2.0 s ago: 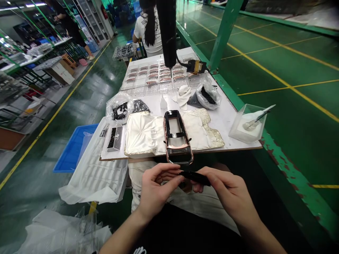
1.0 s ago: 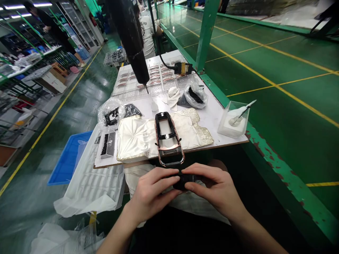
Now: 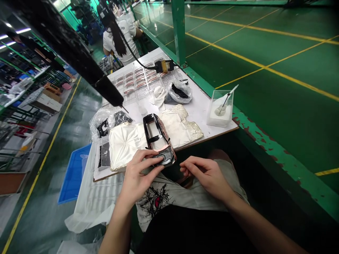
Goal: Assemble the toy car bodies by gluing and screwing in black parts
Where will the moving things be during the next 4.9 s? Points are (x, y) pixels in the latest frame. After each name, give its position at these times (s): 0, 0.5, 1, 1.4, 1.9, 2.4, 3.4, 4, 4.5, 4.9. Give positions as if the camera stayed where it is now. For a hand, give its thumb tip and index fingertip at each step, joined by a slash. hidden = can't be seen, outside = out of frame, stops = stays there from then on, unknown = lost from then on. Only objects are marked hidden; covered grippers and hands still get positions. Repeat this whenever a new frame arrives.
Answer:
rose-gold toy car body: (158, 140) (158, 140) (158, 139) (159, 138) (160, 138) (152, 139) (157, 142) (160, 149) (180, 161) (180, 169)
black plastic insert panel: (165, 156) (164, 157) (165, 154) (166, 154) (167, 153) (151, 157) (158, 159) (148, 177) (156, 180) (155, 192)
left hand: (162, 165)/(164, 159) (162, 168)/(167, 162) (167, 167)/(175, 153) (168, 167)/(175, 154) (169, 168)/(176, 155) (157, 168)/(157, 156) (163, 170)/(164, 165) (143, 190)/(146, 189) (149, 188)/(140, 184) (149, 201)/(151, 182)
right hand: (183, 162)/(180, 169) (180, 160)/(178, 168) (174, 158)/(169, 158) (174, 159)/(169, 157) (174, 159)/(168, 157) (165, 172)/(157, 158) (170, 143)/(152, 139) (170, 155)/(163, 151) (186, 172)/(171, 152) (188, 179)/(171, 160)

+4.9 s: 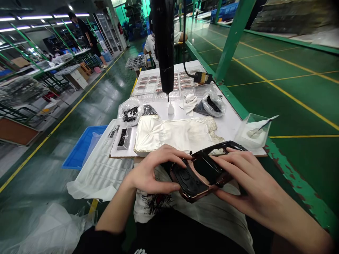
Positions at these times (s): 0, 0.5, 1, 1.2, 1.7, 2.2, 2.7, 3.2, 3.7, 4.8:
rose-gold toy car body: (207, 170) (206, 179) (223, 203) (226, 207) (216, 213) (215, 221) (224, 227) (228, 232) (232, 229) (227, 217)
black plastic insert panel: (189, 179) (194, 186) (218, 200) (224, 201) (211, 200) (208, 182) (204, 187) (210, 197) (220, 222) (222, 231)
left hand: (179, 185)/(187, 169) (184, 185)/(191, 185) (206, 195)/(214, 193) (211, 206)/(218, 198) (201, 221)/(216, 201) (196, 192)/(203, 178) (189, 182)/(203, 179) (195, 213)/(212, 186) (197, 243)/(227, 217) (203, 245)/(226, 227)
right hand: (215, 182)/(208, 158) (219, 187)/(208, 165) (232, 207)/(218, 180) (230, 211)/(218, 181) (233, 216)/(211, 181) (230, 222)/(210, 190) (231, 231)/(215, 191) (235, 231)/(216, 195) (239, 231)/(218, 193) (244, 223)/(219, 186)

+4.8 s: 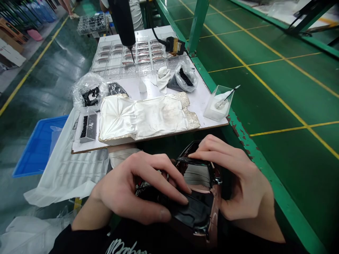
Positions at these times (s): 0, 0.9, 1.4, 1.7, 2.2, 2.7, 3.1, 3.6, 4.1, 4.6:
rose-gold toy car body: (195, 190) (194, 187) (188, 173) (185, 169) (194, 175) (194, 179) (171, 170) (161, 181) (185, 188) (188, 187)
black plastic insert panel: (190, 210) (189, 195) (186, 171) (184, 168) (184, 200) (185, 205) (168, 164) (160, 171) (179, 181) (183, 182)
left hand: (171, 229)/(194, 205) (172, 207)/(189, 195) (174, 192)/(174, 170) (178, 197)/(171, 171) (159, 213)/(162, 205) (166, 220)/(163, 200) (163, 187)/(156, 162) (160, 183)/(156, 174) (181, 195)/(179, 180) (180, 197)/(179, 187)
right hand: (210, 188)/(188, 162) (205, 183)/(186, 156) (195, 176)/(183, 151) (192, 173)/(182, 149) (204, 176)/(194, 156) (214, 168)/(192, 150) (182, 176)/(174, 147) (169, 178)/(166, 176) (192, 191)/(185, 187) (196, 189)/(190, 187)

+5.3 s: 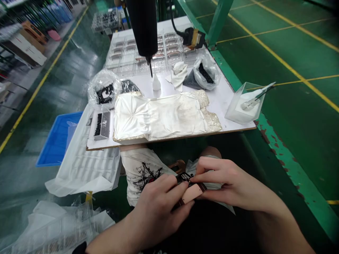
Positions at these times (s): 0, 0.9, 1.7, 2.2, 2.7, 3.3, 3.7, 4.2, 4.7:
rose-gold toy car body: (189, 190) (167, 121) (174, 112) (174, 111) (167, 113) (164, 115) stops
black plastic insert panel: hidden (138, 120) (143, 115) (143, 114) (145, 114) stops
small white glue bottle: (156, 83) (156, 83) (161, 78) outside (191, 90) (177, 97) (178, 100) stops
left hand: (190, 200)/(191, 190) (137, 126)/(135, 113) (146, 109)/(144, 110) (145, 109)/(144, 110) (145, 109)/(144, 109) (145, 113)/(146, 110) stops
right hand: (194, 192)/(190, 188) (183, 134)/(164, 97) (156, 86)/(159, 80) outside (174, 80)/(167, 91) (164, 91)/(165, 113) (165, 95)/(168, 117) stops

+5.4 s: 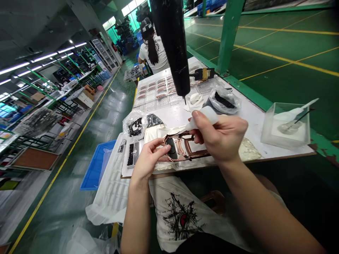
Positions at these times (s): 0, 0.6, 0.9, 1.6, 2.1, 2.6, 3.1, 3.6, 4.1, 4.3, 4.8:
rose-gold toy car body: (192, 146) (190, 148) (190, 148) (189, 147) (191, 148) (191, 148) (191, 148) (191, 148) (193, 145) (198, 142) (199, 142)
small white glue bottle: (204, 118) (193, 123) (193, 123) (192, 123) (194, 123) (194, 123) (194, 124) (194, 124) (217, 136) (206, 144) (205, 144)
right hand: (194, 112)/(194, 134) (183, 120)/(187, 141) (183, 121)/(187, 141) (183, 120)/(187, 140) (184, 121)/(188, 140) (184, 121)/(187, 140) (183, 121)/(187, 140) (183, 122)/(188, 141) (203, 129)/(201, 150) (193, 141)/(192, 154) (192, 139)/(191, 154)

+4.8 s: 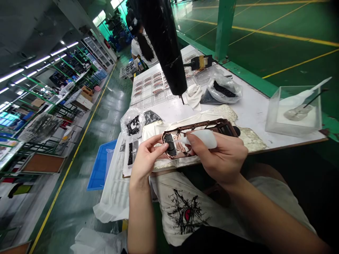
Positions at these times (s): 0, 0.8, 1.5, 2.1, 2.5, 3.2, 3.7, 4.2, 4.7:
small white glue bottle: (203, 140) (202, 146) (195, 149) stops
right hand: (189, 136)/(189, 151) (186, 143)/(195, 160) (182, 146)/(190, 164) stops

